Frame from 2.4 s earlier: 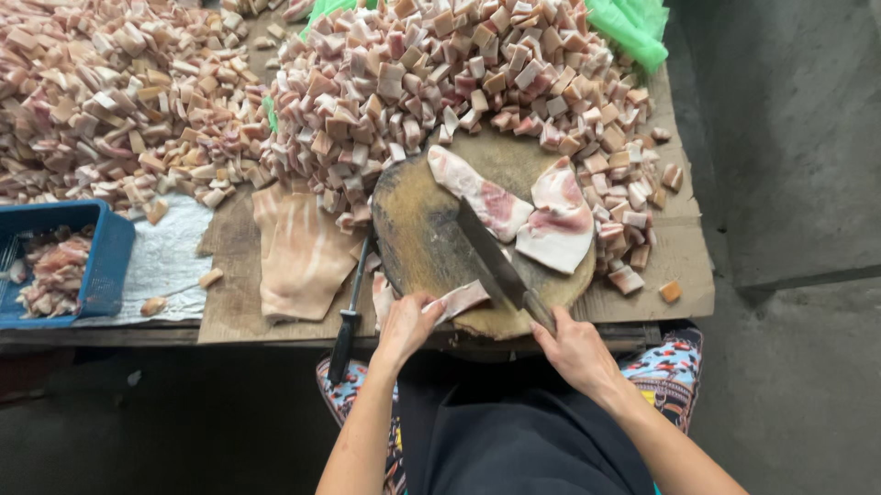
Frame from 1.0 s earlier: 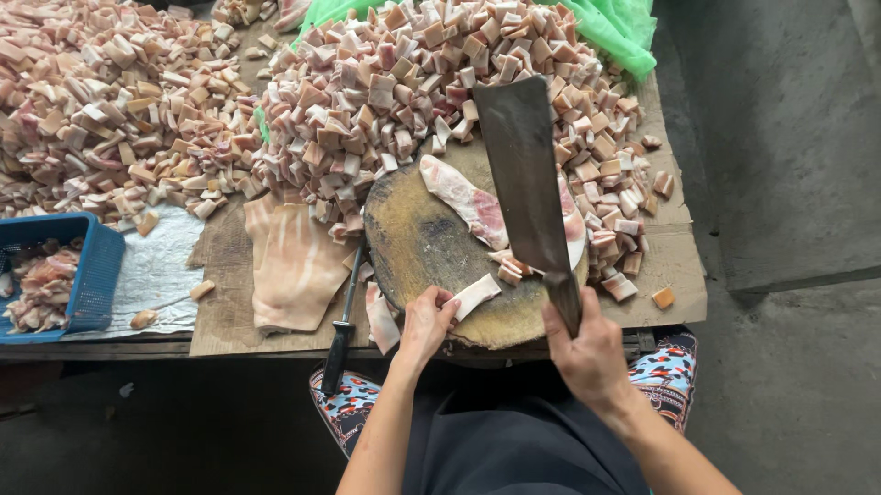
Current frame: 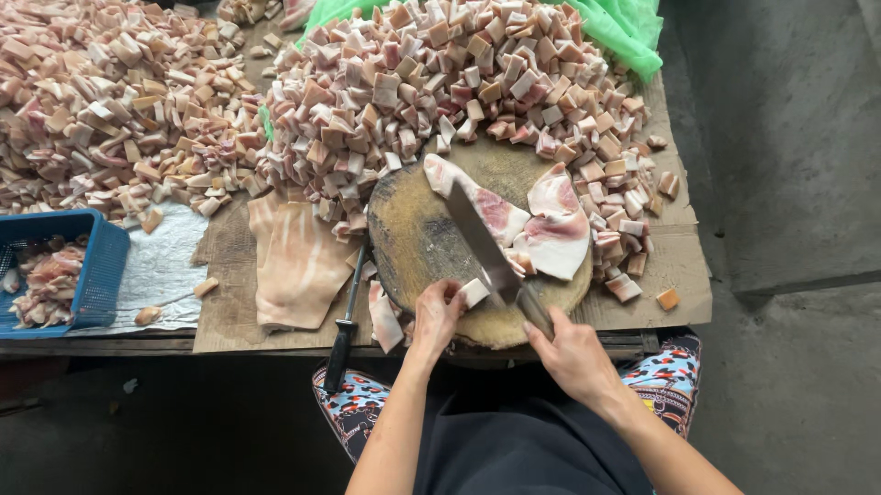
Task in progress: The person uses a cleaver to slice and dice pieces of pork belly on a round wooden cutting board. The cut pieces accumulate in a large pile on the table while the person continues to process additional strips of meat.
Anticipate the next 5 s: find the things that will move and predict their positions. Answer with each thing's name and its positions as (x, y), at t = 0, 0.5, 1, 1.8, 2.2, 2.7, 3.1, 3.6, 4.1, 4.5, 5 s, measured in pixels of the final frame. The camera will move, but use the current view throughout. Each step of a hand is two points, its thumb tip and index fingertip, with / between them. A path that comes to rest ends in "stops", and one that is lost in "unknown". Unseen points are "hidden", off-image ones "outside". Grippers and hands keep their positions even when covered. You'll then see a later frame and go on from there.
steel cleaver: (489, 250) (475, 270) (578, 259) (575, 263) (577, 264) (569, 265) (570, 262) (569, 259) stops
handful of diced pork: (520, 261) (520, 261) (521, 260) (125, 397) hidden hidden hidden hidden hidden hidden hidden
long tapered pork belly piece: (480, 202) (480, 202) (480, 202) (480, 202) (480, 202) (482, 201) (497, 198) (497, 201) (479, 273) stops
left hand: (461, 293)/(459, 287) (465, 294)/(456, 282) (531, 282)/(510, 244) (186, 314)/(107, 354) (401, 218)/(390, 210) (448, 178)/(420, 169) (464, 180)/(463, 164) (457, 192)/(458, 177) (446, 285)/(439, 266) (480, 259)/(474, 251) (495, 257)/(479, 238)
right hand: (528, 325)/(540, 318) (513, 336)/(531, 329) (579, 325)/(584, 333) (578, 332)/(589, 337) (577, 336)/(591, 337) (574, 335)/(591, 334) (574, 332)/(587, 333) (574, 330)/(590, 331) (575, 327)/(594, 322) (577, 327)/(602, 320) (576, 325)/(594, 322)

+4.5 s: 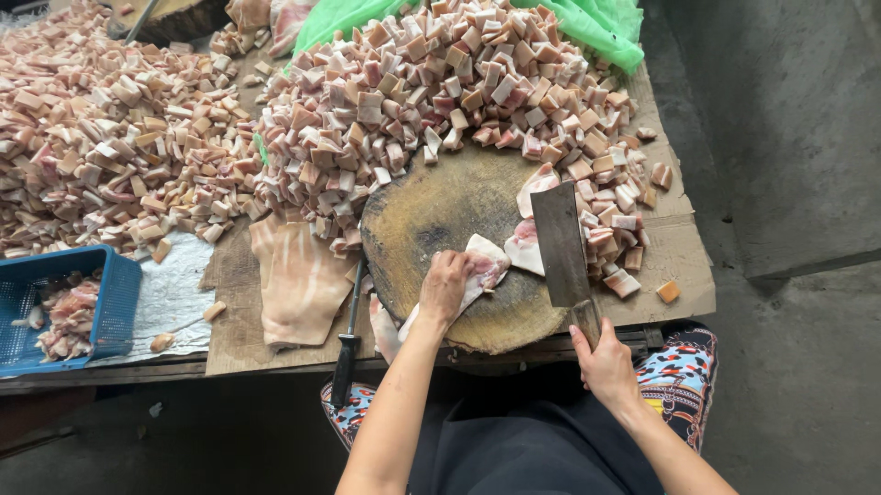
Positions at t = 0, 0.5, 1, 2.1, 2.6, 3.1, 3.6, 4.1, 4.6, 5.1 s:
steel cleaver: (563, 257) (562, 254) (578, 268) (526, 253) (532, 281) (540, 315) (534, 294) (538, 308) (516, 260) (525, 291)
long tapered pork belly piece: (461, 283) (460, 284) (483, 301) (459, 303) stops
left hand: (473, 266)/(468, 259) (488, 263)/(471, 245) (492, 268)/(496, 254) (493, 291)/(491, 287) (489, 293)/(491, 289) (488, 292)/(489, 286) (484, 284)/(485, 279) (497, 290)/(490, 284) (487, 291)/(493, 283) (484, 291)/(484, 287)
right hand: (572, 327)/(599, 319) (571, 326)/(591, 321) (603, 336)/(603, 353) (553, 309)/(562, 276) (561, 339)/(568, 304) (566, 376)/(578, 341) (557, 362)/(570, 326) (569, 372)/(575, 337) (541, 317)/(551, 288) (548, 355)/(561, 320)

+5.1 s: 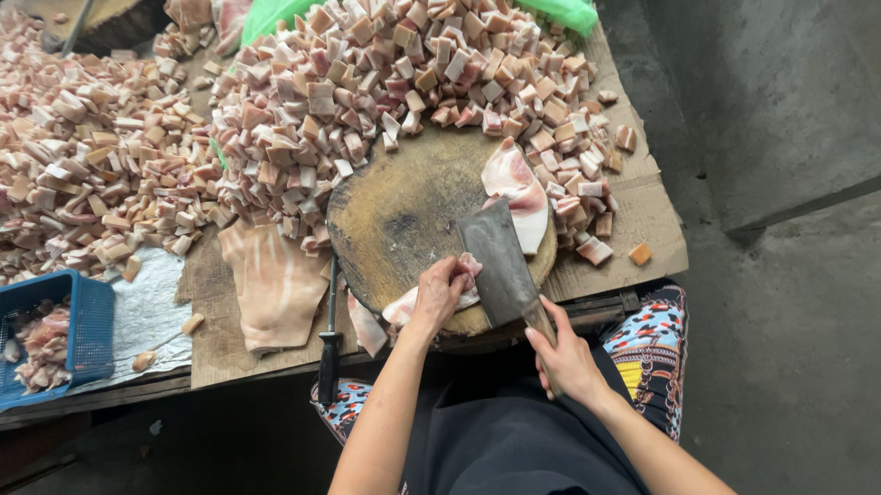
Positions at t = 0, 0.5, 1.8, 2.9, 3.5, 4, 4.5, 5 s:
steel cleaver: (502, 272) (500, 269) (487, 279) (495, 271) (491, 286) (485, 288) (476, 261) (518, 255)
long tapered pork belly piece: (435, 293) (432, 295) (429, 300) (431, 291) (428, 297) (432, 298) (425, 297) (450, 277)
left hand: (464, 277)/(463, 273) (481, 272)/(467, 273) (458, 284)/(452, 284) (456, 269)/(454, 264) (451, 275)/(452, 275) (450, 275)/(452, 272) (463, 270)/(456, 263) (435, 253)/(438, 268)
right hand: (530, 333)/(541, 297) (533, 323)/(541, 290) (517, 343)/(527, 304) (524, 334)/(534, 298) (517, 346)/(527, 311) (513, 350)/(524, 312) (503, 318)/(513, 286) (545, 323)/(557, 286)

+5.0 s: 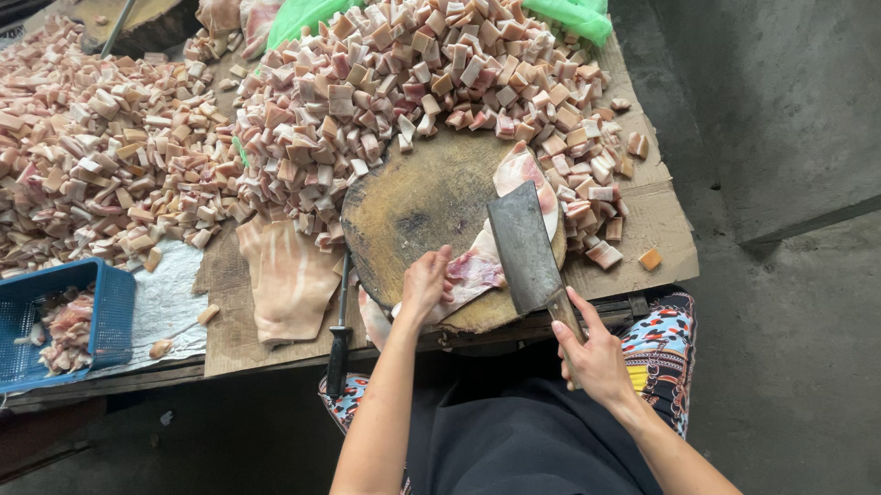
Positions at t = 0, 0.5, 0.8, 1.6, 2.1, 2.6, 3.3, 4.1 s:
steel cleaver: (529, 258) (474, 257) (491, 287) (467, 246) (478, 284) (501, 232) (500, 254) (435, 237)
long tapered pork belly piece: (460, 279) (449, 291) (458, 286) (447, 292) (452, 285) (453, 287) (449, 286) (456, 278)
left hand: (446, 255)/(448, 269) (451, 269)/(447, 269) (452, 277)/(450, 272) (452, 281)/(447, 277) (443, 289)/(441, 290) (431, 275)/(437, 286) (432, 271)/(430, 277) (446, 288)/(442, 292)
right hand: (554, 327)/(567, 290) (503, 317)/(513, 278) (530, 346)/(537, 301) (493, 305)/(502, 268) (519, 349)/(522, 304) (534, 304)/(542, 261) (536, 320)/(541, 278) (467, 295)/(467, 255)

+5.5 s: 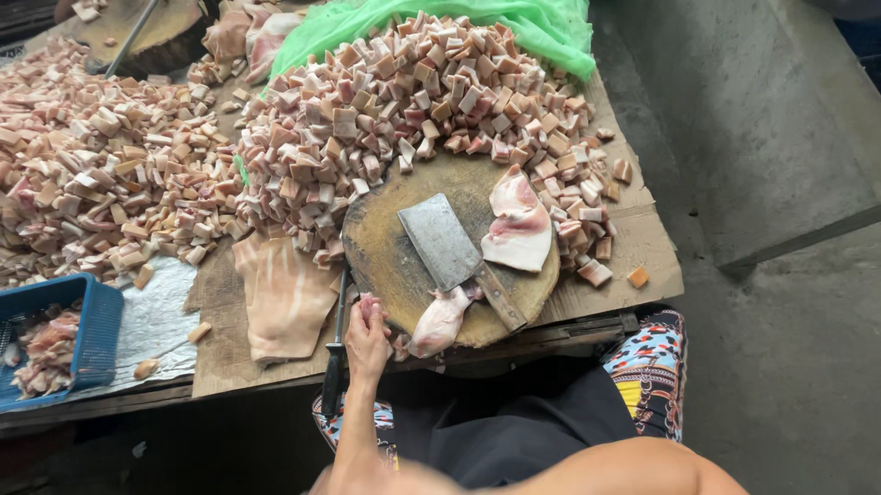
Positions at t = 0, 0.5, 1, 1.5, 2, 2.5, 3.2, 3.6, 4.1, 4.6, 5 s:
steel cleaver: (450, 252) (450, 252) (473, 251) (504, 240) (516, 250) (520, 249) (447, 216) (428, 264) (388, 203) (450, 264) (426, 163)
long tapered pork belly piece: (443, 316) (443, 316) (443, 316) (443, 316) (450, 296) (467, 290) (445, 288) (445, 288) (466, 304) (444, 289) (445, 273)
small pink meat trimming: (369, 304) (387, 310) (144, 472) hidden hidden hidden hidden hidden hidden hidden hidden
left hand: (376, 306)/(375, 299) (372, 307)/(387, 294) (139, 480)/(160, 468) (25, 360)/(41, 360) (457, 279)/(441, 274) (450, 272)/(454, 265) (412, 311)/(374, 282) (405, 279)/(379, 257) (432, 274)/(414, 258) (397, 267)/(394, 251) (415, 278)/(413, 268)
right hand: (363, 465)/(358, 455) (485, 308)/(499, 263) (517, 299)/(517, 298) (530, 302)/(540, 306) (538, 320)/(553, 301) (538, 314)/(552, 303) (491, 287)/(500, 267) (458, 302)/(474, 286) (421, 248)/(436, 236) (493, 323)/(504, 302) (488, 281)/(499, 258)

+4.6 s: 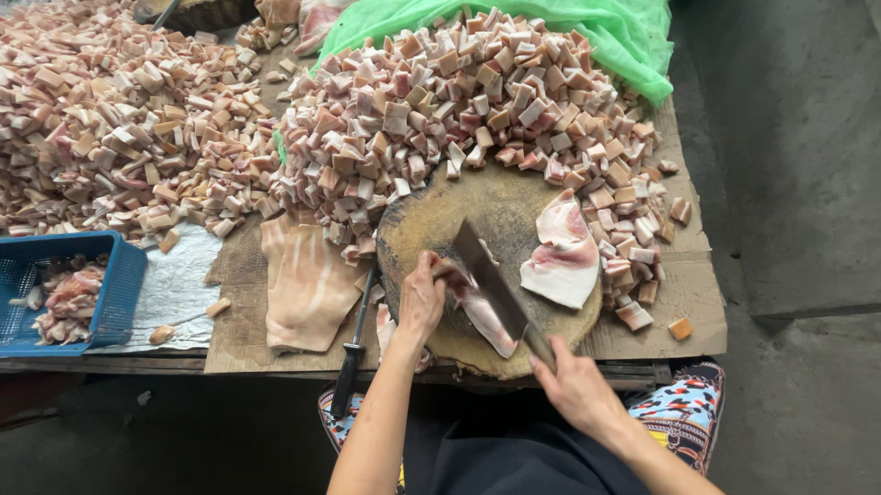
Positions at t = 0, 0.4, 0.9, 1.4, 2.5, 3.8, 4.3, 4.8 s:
steel cleaver: (496, 286) (497, 181) (476, 267) (512, 234) (590, 295) (579, 229) (538, 282) (550, 248)
long tapered pork belly piece: (482, 308) (488, 294) (490, 292) (489, 291) (495, 285) (494, 329) (480, 335) (488, 331)
narrow pork belly strip: hidden (458, 288) (474, 340) (460, 296) (417, 288) (414, 277) stops
left hand: (435, 277)/(435, 260) (456, 295)/(456, 284) (466, 358)/(466, 339) (442, 293)/(443, 274) (433, 234)/(419, 208) (456, 347)/(448, 333) (447, 348)/(441, 336) (462, 350)/(454, 334)
right hand: (536, 358)/(547, 336) (547, 320)/(561, 297) (504, 326)/(518, 312) (550, 332)/(559, 311) (601, 373)/(619, 360) (609, 353)/(620, 332) (570, 341)/(584, 335) (573, 366)/(587, 346)

